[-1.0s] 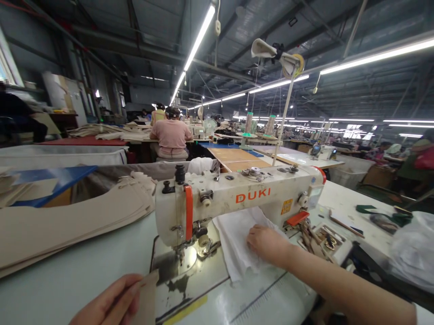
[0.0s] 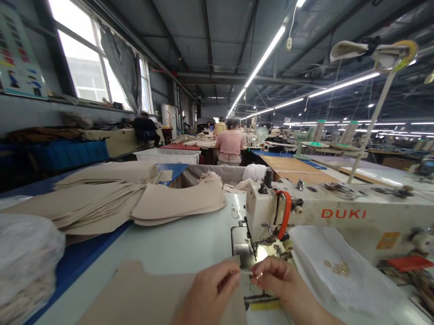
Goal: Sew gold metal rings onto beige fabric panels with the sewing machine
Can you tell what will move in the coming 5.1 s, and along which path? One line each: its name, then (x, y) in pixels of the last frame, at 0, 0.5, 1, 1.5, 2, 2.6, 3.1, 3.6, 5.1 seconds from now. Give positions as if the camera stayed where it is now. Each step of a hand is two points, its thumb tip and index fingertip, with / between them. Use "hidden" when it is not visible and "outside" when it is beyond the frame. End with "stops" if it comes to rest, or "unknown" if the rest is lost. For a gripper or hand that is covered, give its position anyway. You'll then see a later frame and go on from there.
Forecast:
beige fabric panel: (159, 300) (164, 293) (177, 284) (174, 288) (173, 288) (171, 289) (176, 283) (175, 285) (170, 308)
gold metal ring: (256, 275) (250, 273) (248, 275) (247, 277) (246, 281) (243, 281) (245, 282) (246, 278) hidden
small beige fabric tab: (245, 274) (243, 273) (246, 271) (240, 277) (241, 284) (241, 283) (244, 282) (243, 278) hidden
left hand: (236, 278)/(239, 287) (241, 271)/(239, 278) (246, 268)/(239, 277) (243, 263)/(239, 279) (248, 281)/(237, 283) (239, 288)/(233, 286) (247, 285)/(238, 280) (237, 282)/(234, 285) (236, 274)/(241, 286)
right hand: (255, 279)/(255, 278) (249, 281)/(247, 272) unknown

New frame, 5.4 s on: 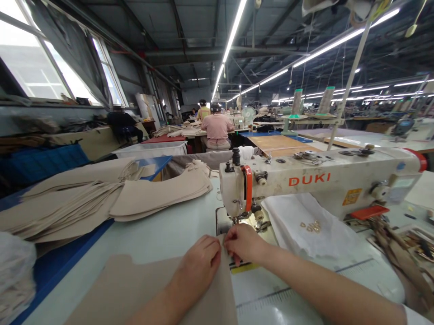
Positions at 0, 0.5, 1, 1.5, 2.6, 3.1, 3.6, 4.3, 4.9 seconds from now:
beige fabric panel: (151, 289) (153, 285) (157, 276) (158, 276) (153, 282) (163, 280) (177, 263) (186, 251) (184, 253)
left hand: (216, 249)/(222, 259) (217, 250)/(223, 258) (217, 250)/(224, 258) (221, 246)/(226, 257) (218, 254)/(228, 255) (230, 254)/(238, 255) (235, 235)/(241, 236) stops
right hand: (229, 246)/(227, 253) (230, 276)/(233, 275) (224, 276)/(228, 279) (225, 277)/(228, 278) (225, 271)/(227, 267) (235, 272)/(235, 267) (242, 252)/(242, 248) stops

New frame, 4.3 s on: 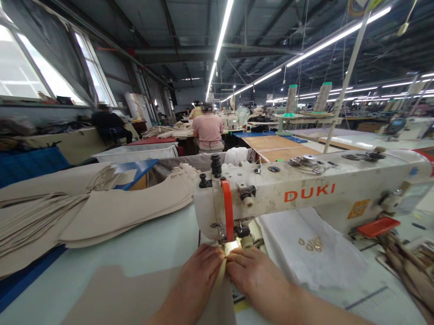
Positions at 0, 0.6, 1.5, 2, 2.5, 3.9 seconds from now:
beige fabric panel: (151, 294) (148, 297) (151, 296) (146, 299) (145, 302) (156, 284)
right hand: (227, 279)/(230, 277) (227, 281)/(228, 277) (228, 275)/(229, 272) (226, 292)/(227, 285) (226, 291)/(228, 286) (225, 279)/(226, 275)

